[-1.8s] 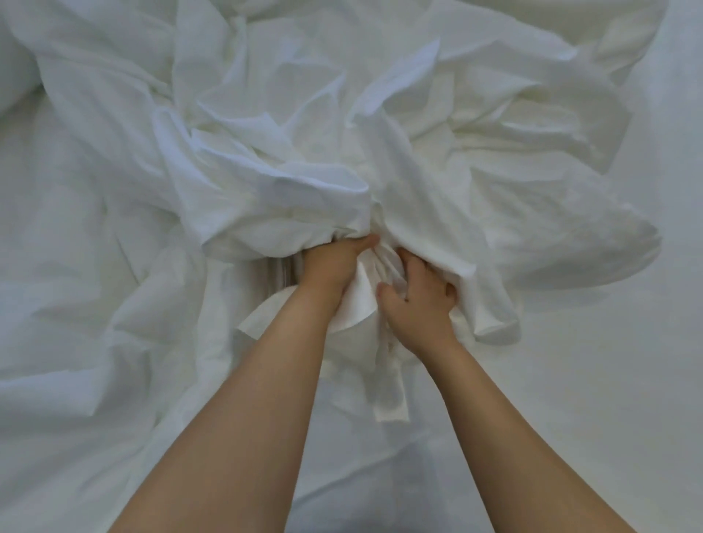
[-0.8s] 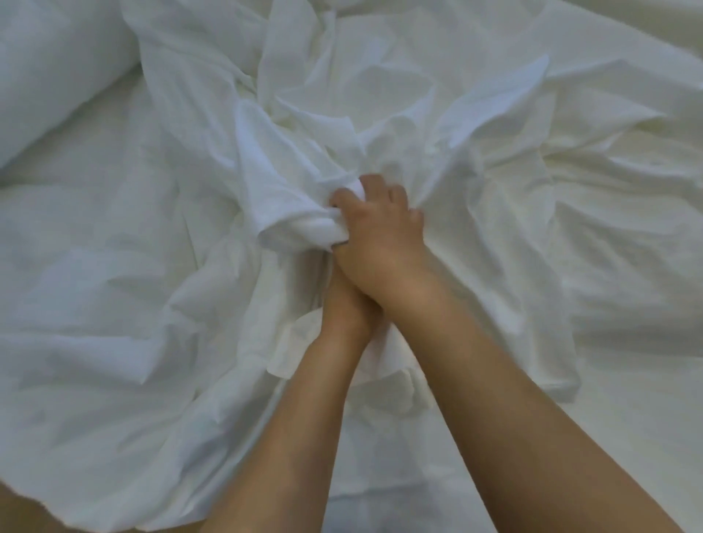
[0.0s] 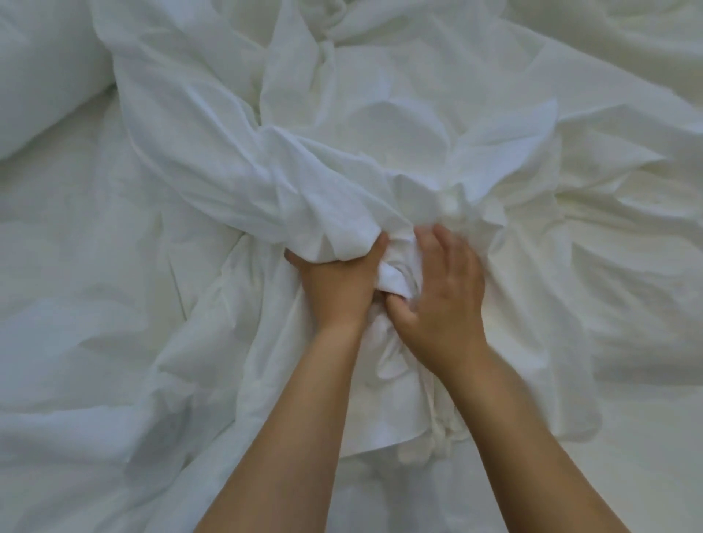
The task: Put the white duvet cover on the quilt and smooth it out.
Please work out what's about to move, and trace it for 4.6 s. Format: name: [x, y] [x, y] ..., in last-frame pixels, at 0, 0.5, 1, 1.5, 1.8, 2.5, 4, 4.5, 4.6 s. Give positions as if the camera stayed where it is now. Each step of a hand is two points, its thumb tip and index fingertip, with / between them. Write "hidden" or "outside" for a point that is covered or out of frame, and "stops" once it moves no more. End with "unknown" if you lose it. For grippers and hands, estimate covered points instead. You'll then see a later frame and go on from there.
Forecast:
white duvet cover: [428, 187] [411, 186] [378, 184] [403, 164] [447, 163] [479, 309] [542, 315] [359, 423] [391, 368]
white quilt: [110, 297] [93, 295] [38, 286] [13, 307] outside outside outside hidden outside
left hand: [389, 233]/[312, 231] [331, 229]/[321, 233] [318, 229]/[294, 209] [324, 196]/[308, 223] [330, 284]/[288, 276] [320, 437]/[287, 398] [352, 520]/[310, 455] outside outside/[30, 471]
right hand: [394, 287]/[418, 234] [371, 257]/[345, 234] [335, 273]/[326, 191] [361, 233]/[363, 212] [482, 325]/[523, 296] [371, 480]/[367, 370] [408, 456]/[392, 381] outside [495, 507]/[574, 510]

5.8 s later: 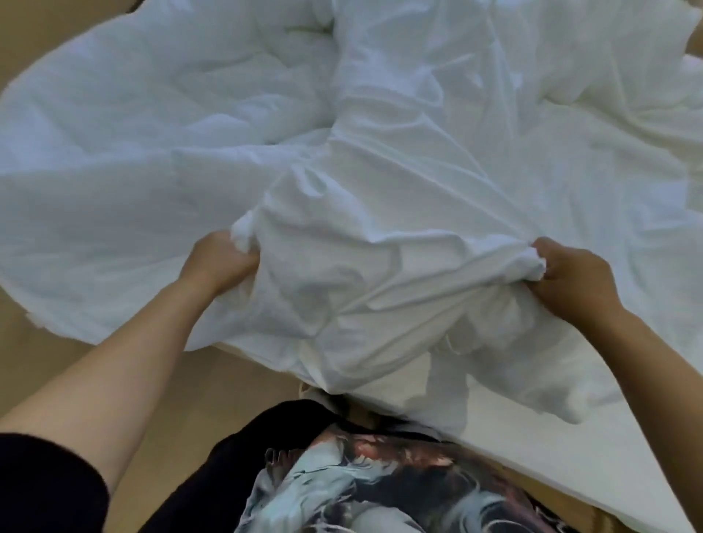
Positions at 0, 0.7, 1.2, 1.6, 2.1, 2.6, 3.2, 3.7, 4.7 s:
white duvet cover: [483, 198] [439, 152] [491, 174] [487, 167] [486, 143] [544, 154] [520, 142] [513, 163] [446, 145]
white quilt: [159, 165] [172, 157] [179, 159] [191, 177] [164, 142] [227, 167] [178, 154] [208, 202] [157, 187]
left hand: [265, 244]/[247, 255] [274, 233]/[274, 239] [312, 216]/[271, 215] [293, 245]/[292, 260] [226, 215]/[208, 230] [347, 217]/[335, 220] [255, 158]/[237, 140] [393, 281]/[394, 266] [264, 183]/[300, 207]
right hand: [522, 269]/[535, 267] [332, 255]/[332, 239] [493, 247]/[505, 238] [367, 282]/[358, 229] [525, 179]/[537, 185] [457, 251]/[456, 175] [468, 208]/[477, 197] [425, 230]/[427, 188] [337, 208]/[348, 203]

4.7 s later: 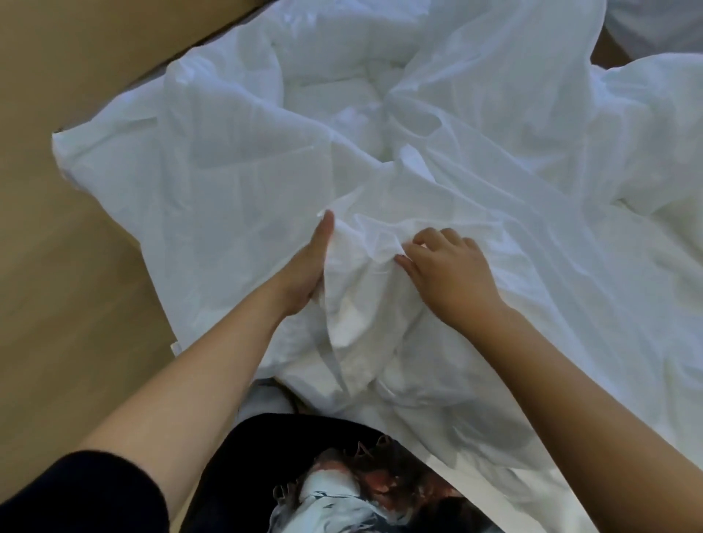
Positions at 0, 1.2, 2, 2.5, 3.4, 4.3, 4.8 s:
white duvet cover: [527, 231] [458, 214] [496, 207] [520, 213] [537, 179] [541, 189] [536, 183]
white quilt: [242, 181] [203, 169] [197, 103] [207, 96] [225, 70] [238, 66] [231, 63]
left hand: [338, 208]/[361, 238] [299, 249]/[309, 260] [345, 217]/[362, 226] [359, 308]/[378, 287] [370, 277]/[399, 242] [417, 194]/[430, 204] [391, 204]/[416, 208]
right hand: [397, 253]/[407, 249] [346, 265]/[352, 240] [370, 267]/[365, 248] [409, 191]/[405, 228] [516, 187]/[504, 233] [414, 185]/[408, 216] [437, 174]/[429, 214]

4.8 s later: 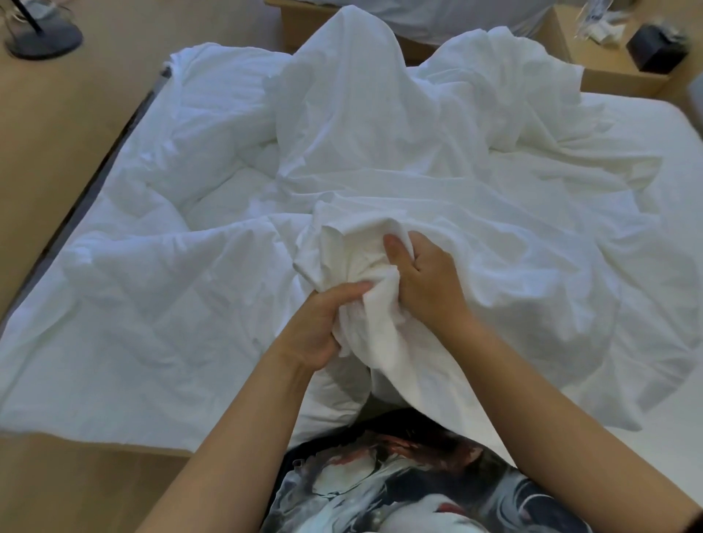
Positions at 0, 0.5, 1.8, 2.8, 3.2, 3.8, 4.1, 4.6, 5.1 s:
white duvet cover: [461, 203] [451, 220] [421, 248] [474, 188] [479, 185] [479, 188] [459, 182] [467, 186] [477, 197]
white quilt: [170, 253] [173, 273] [159, 287] [202, 205] [229, 189] [238, 196] [226, 188] [236, 194] [238, 195]
left hand: [371, 280]/[387, 267] [375, 327]/[381, 316] [322, 242]/[323, 259] [391, 282]/[384, 201] [359, 239]/[361, 222] [382, 254]/[390, 259] [381, 255]/[404, 252] [392, 222]/[400, 229] [393, 228]/[389, 226]
right hand: [386, 233]/[395, 262] [330, 329]/[345, 304] [325, 303]/[343, 277] [373, 234]/[375, 218] [401, 220]/[405, 214] [369, 247]/[370, 247] [368, 223]/[359, 239] [399, 265]/[380, 245] [427, 274]/[417, 268]

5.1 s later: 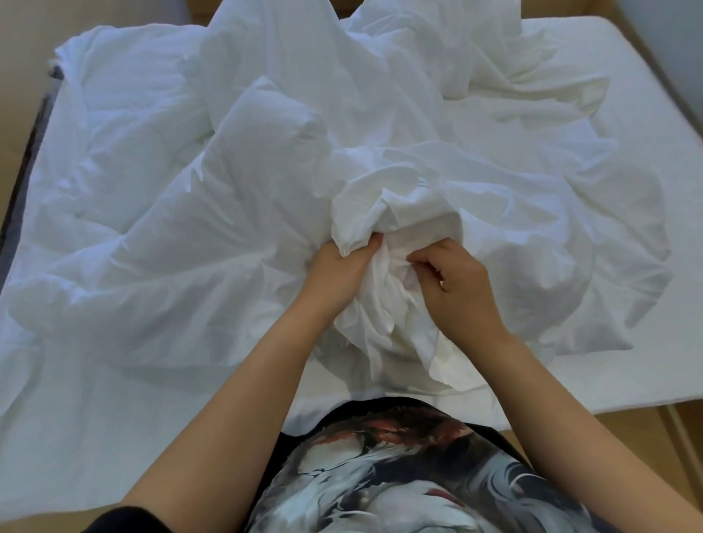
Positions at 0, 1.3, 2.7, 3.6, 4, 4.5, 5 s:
white duvet cover: [461, 170] [473, 180] [473, 186] stops
white quilt: [192, 225] [190, 229] [189, 229] [187, 222] [180, 223] [181, 227] [178, 230]
left hand: [378, 222]/[372, 220] [385, 239]/[381, 224] [395, 286]/[383, 244] [381, 286]/[376, 243] [378, 283]/[382, 252] [372, 270]/[366, 245] [375, 303]/[362, 262]
right hand: [423, 262]/[410, 259] [395, 262]/[402, 277] [396, 287]/[404, 276] [382, 299]/[394, 266] [390, 299]/[374, 264] [399, 297]/[382, 288] [384, 295]/[376, 288]

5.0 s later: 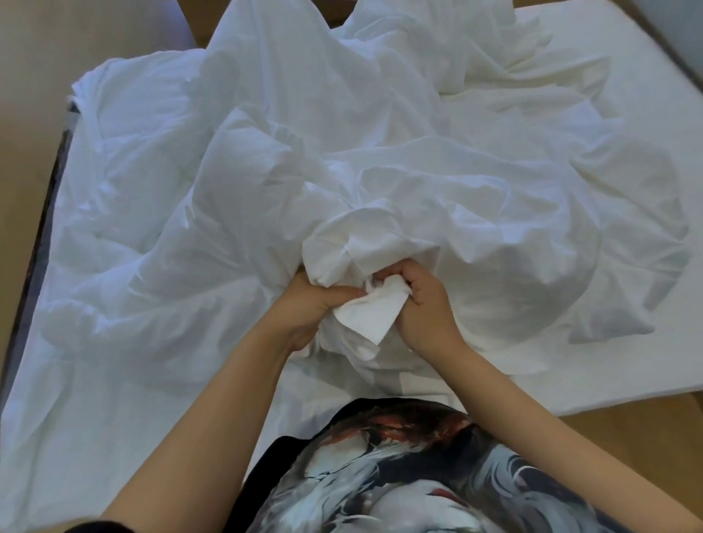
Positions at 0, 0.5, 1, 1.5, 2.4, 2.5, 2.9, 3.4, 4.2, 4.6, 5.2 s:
white duvet cover: [461, 176] [460, 183] [465, 187] [463, 198] [455, 198] [448, 191] [471, 237] [451, 275] [414, 274] [316, 284] [280, 342]
white quilt: [181, 236] [182, 241] [184, 242] [185, 251] [162, 249] [150, 253] [102, 303] [101, 365] [96, 355] [19, 308] [17, 332]
left hand: [373, 295]/[360, 256] [366, 269]/[352, 240] [389, 303]/[371, 267] [376, 314]/[368, 285] [337, 257]/[361, 246] [348, 249]/[362, 249] [279, 218]/[279, 260] [334, 314]/[329, 324] [355, 327]/[359, 338] [170, 304]/[190, 295] [196, 337]/[215, 340]
right hand: [384, 287]/[373, 281] [408, 314]/[417, 307] [389, 283]/[374, 292] [361, 309]/[350, 308] [409, 248]/[393, 255] [425, 225]/[409, 227] [494, 356]/[464, 368] [424, 421]/[418, 387] [356, 477]/[366, 476] [342, 460]/[339, 475] outside

